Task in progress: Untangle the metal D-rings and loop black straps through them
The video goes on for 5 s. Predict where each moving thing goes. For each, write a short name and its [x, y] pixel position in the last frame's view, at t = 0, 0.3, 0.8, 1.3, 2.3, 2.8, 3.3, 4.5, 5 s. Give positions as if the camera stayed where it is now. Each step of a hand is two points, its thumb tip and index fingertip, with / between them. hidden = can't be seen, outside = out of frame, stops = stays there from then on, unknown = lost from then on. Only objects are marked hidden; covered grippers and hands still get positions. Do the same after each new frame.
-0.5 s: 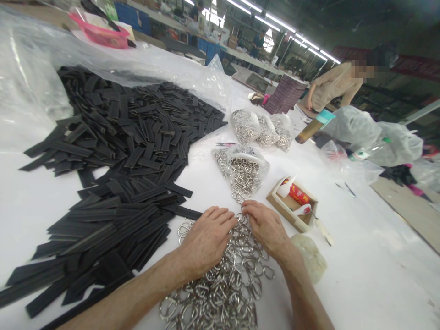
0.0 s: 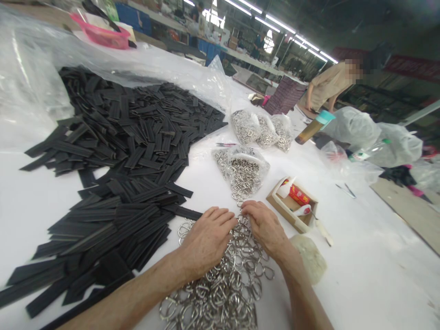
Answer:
right hand: [251, 214]/[241, 219] [253, 217]/[245, 223] [252, 214]/[239, 215] [251, 222]/[243, 228] [248, 225]/[239, 230] [244, 205]/[233, 194] [262, 205]/[251, 202] [249, 218]/[236, 217] [253, 211]/[243, 210]

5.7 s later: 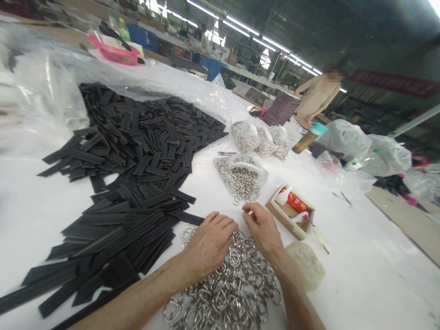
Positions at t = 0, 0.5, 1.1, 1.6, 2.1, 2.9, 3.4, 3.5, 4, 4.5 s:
pile of metal D-rings: [227, 284] [227, 284] [227, 284] [227, 284] [227, 284] [227, 284] [227, 284] [227, 284] [227, 284] [252, 323]
open plastic bag of D-rings: [242, 178] [241, 174] [238, 175] [239, 175] [238, 168] [241, 164] [240, 164] [240, 164] [241, 162] [252, 169]
left hand: [230, 239]/[241, 234] [229, 238]/[239, 235] [228, 240]/[239, 236] [227, 239]/[238, 236] [225, 240]/[238, 236] [225, 240]/[239, 235] [225, 239]/[240, 234] [225, 241]/[239, 236] [230, 234]/[240, 234] [240, 228]/[240, 222]
right hand: [247, 213]/[241, 211] [239, 195]/[238, 188] [254, 176]/[252, 174] [257, 200]/[251, 201] [265, 170]/[259, 171] [261, 184]/[259, 187] [246, 187]/[259, 173] [240, 181]/[256, 167] [242, 173]/[252, 161] [290, 304]/[279, 302]

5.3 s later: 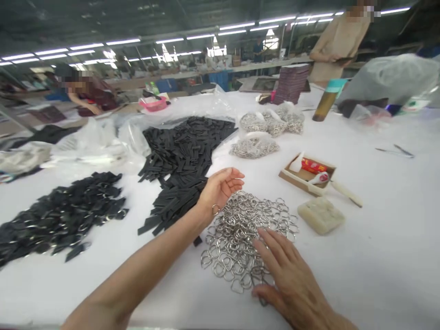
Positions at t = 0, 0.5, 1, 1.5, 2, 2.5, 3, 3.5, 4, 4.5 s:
pile of metal D-rings: [246, 234] [252, 244] [246, 239] [250, 229] [248, 227] [253, 224] [250, 227] [246, 227] [259, 221] [257, 221]
left hand: [234, 168]/[237, 174] [238, 169]/[244, 180] [218, 221]/[217, 208] [230, 210]/[229, 201] [217, 196]/[223, 189] [235, 200]/[239, 198] [241, 194]/[245, 196] [240, 188]/[244, 187] [196, 240]/[205, 225] [188, 231]/[197, 223]
right hand: [253, 276]/[251, 243] [225, 216]/[231, 220] [256, 236]/[251, 228] outside/[225, 274] [234, 327]/[227, 276] [230, 273]/[227, 255] [243, 226]/[240, 222] [246, 195]/[247, 194] [219, 260]/[217, 249] [197, 267]/[199, 250]

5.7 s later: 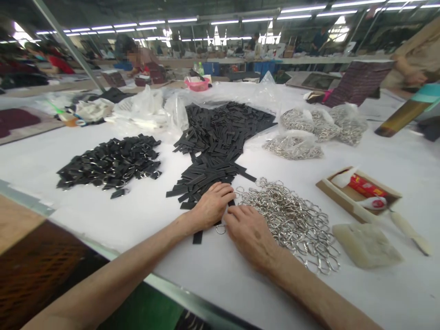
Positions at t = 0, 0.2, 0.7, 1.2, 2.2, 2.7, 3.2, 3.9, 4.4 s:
pile of metal D-rings: [287, 220] [286, 222] [293, 222] [288, 219] [275, 215] [279, 217] [280, 219] [280, 212] [281, 209]
left hand: [226, 202]/[237, 199] [227, 201]/[235, 201] [223, 196]/[231, 199] [222, 196]/[231, 198] [256, 243]/[265, 192] [275, 231]/[276, 191] [274, 211]/[286, 192] [280, 288]/[298, 225] [281, 249]/[282, 203]
right hand: [230, 222]/[226, 225] [223, 237]/[221, 240] [239, 203]/[234, 201] [243, 195]/[239, 197] [289, 202]/[303, 193] [293, 193]/[291, 191] [289, 188]/[285, 187] [294, 236]/[306, 216] [294, 211]/[298, 201]

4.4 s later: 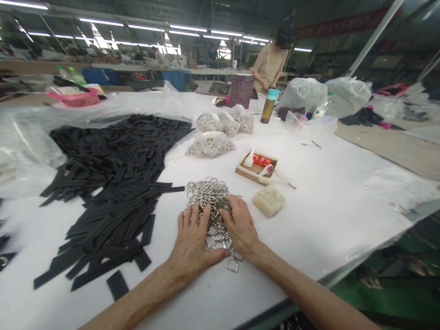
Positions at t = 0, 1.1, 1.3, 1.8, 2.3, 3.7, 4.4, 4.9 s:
pile of metal D-rings: [212, 213] [215, 213] [213, 208] [209, 213] [214, 218] [211, 220] [212, 221] [213, 223]
left hand: [224, 249]/[210, 207] [215, 269]/[205, 215] [214, 241]/[211, 211] [196, 216]/[189, 200] [203, 189]/[200, 183] [192, 189]/[202, 184] [196, 190]/[201, 185] [192, 191]/[197, 181]
right hand: [221, 209]/[223, 198] [228, 275]/[223, 222] [217, 242]/[216, 207] [216, 205]/[214, 193] [205, 185]/[208, 175] [220, 178]/[216, 181] [214, 183]/[214, 191] [196, 185]/[198, 187]

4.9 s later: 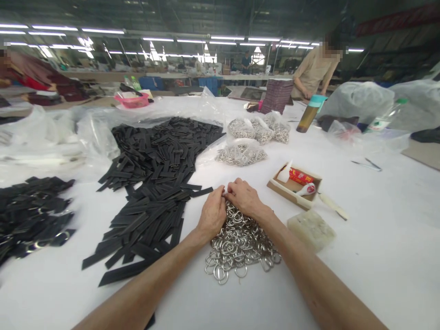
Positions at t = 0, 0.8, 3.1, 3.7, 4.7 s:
black strap: [150, 322] [150, 322] [180, 317] [236, 306] [231, 279]
metal D-ring: hidden hidden hidden [276, 258] [249, 245]
left hand: [222, 199]/[227, 188] [232, 190]/[239, 183] [189, 323]/[183, 314] [246, 303]/[245, 298] [237, 282]/[242, 278]
right hand: [226, 193]/[227, 194] [195, 314]/[196, 303] [372, 299]/[354, 291] [282, 262]/[271, 254] [252, 243]/[249, 250]

